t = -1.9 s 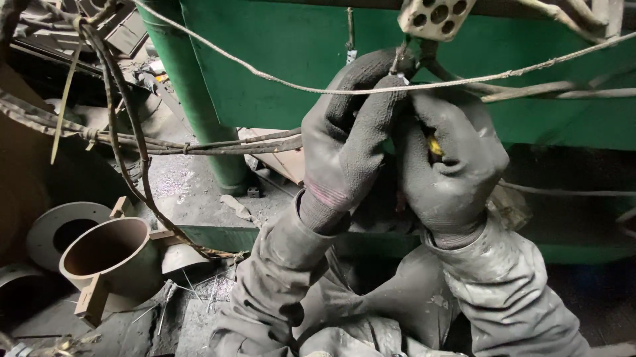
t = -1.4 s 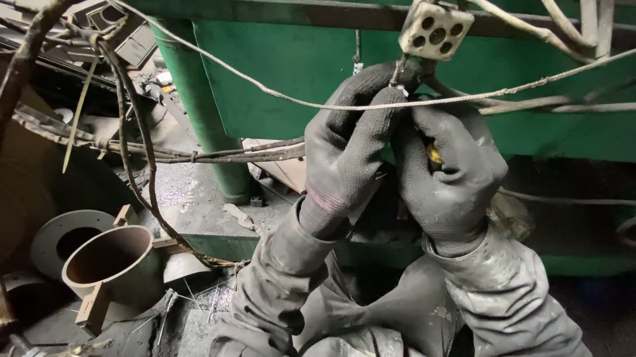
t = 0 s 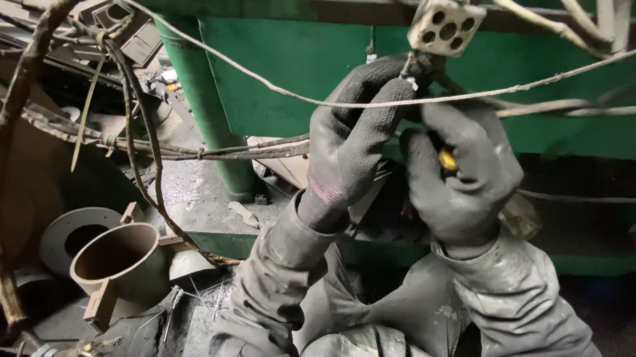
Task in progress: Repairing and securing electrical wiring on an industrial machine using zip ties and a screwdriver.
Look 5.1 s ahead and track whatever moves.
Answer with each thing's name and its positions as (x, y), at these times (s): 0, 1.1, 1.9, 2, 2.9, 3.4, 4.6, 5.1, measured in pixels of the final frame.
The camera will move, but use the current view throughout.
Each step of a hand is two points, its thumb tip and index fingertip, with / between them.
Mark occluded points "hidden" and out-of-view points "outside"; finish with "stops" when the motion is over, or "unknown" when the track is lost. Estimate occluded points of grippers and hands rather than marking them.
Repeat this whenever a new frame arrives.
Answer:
yellow and red screwdriver: (448, 160) outside (585, 20) (581, 28) (578, 44) (549, 7) outside (514, 15)
beige wire with white markers: (410, 84) (417, 105) (393, 118) (388, 120) (388, 125) (388, 118) (395, 133) (392, 127)
left hand: (400, 93)/(411, 75) (383, 75)/(384, 57) (357, 71)/(360, 56) (351, 73)/(347, 57) (354, 74)/(356, 56) (348, 70)/(345, 55) (355, 67)/(360, 58) (361, 67)/(365, 53)
right hand: (417, 132)/(429, 113) (459, 229)/(466, 216) (471, 244)/(476, 230) (477, 239)/(481, 223) (473, 209)/(473, 187) (474, 209)/(471, 185) (461, 217)/(450, 187) (460, 212)/(444, 180)

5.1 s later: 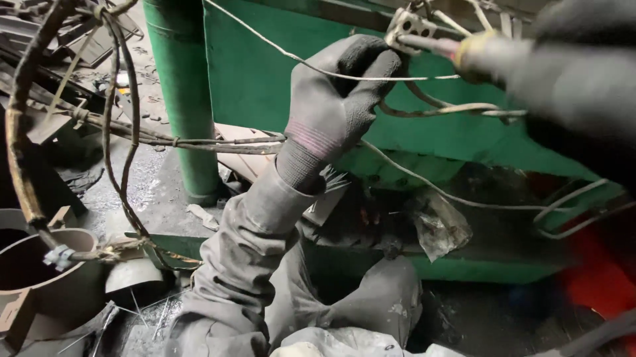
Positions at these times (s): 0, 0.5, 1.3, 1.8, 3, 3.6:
yellow and red screwdriver: (477, 56) (473, 52) (469, 49) (454, 61) (527, 70) (594, 105)
beige wire with white markers: (412, 114) (410, 114) (402, 115) (406, 120) (426, 128) (448, 135)
left hand: (394, 65)/(394, 56) (401, 61)/(398, 53) (391, 60)/(389, 50) (391, 64)/(388, 54) (403, 87)/(402, 46) (433, 100)/(428, 71)
right hand: (436, 213)/(425, 184) (420, 133)/(403, 97) (429, 62)/(410, 34) (441, 41)/(430, 30) (456, 79)/(452, 64) (479, 138)/(474, 122)

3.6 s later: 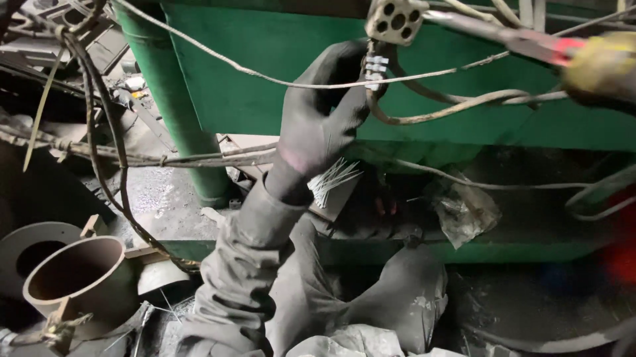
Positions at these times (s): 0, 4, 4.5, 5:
yellow and red screwdriver: (594, 65) hidden hidden (476, 283)
beige wire with white markers: (399, 121) (389, 153) (376, 173) (376, 173)
gray cable with frayed end: (542, 98) (542, 98) (467, 173) (435, 195)
left hand: (377, 87)/(373, 57) (369, 103)/(373, 89) (383, 180)/(387, 164) (361, 225)/(366, 210)

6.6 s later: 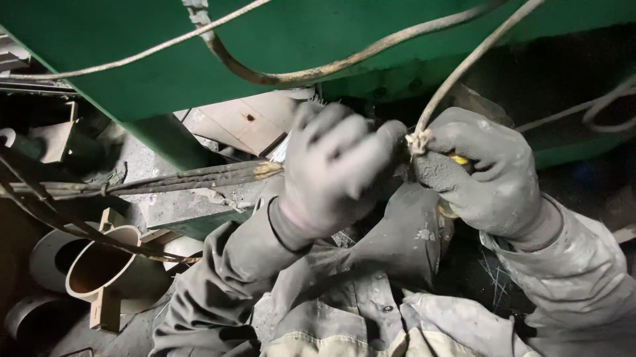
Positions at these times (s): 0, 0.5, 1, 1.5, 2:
yellow and red screwdriver: (458, 160) (499, 163) (456, 183) (454, 194) (452, 184)
gray cable with frayed end: (437, 101) (479, 99) (452, 131) (449, 141) (446, 132)
left hand: (387, 170)/(390, 141) (325, 150)/(334, 118) (386, 177)/(373, 140) (388, 162)/(396, 160) (412, 177)/(413, 156)
right hand: (411, 158)/(415, 149) (447, 154)/(452, 148) (418, 157)/(424, 157) (410, 171)/(422, 164) (423, 160)/(421, 156)

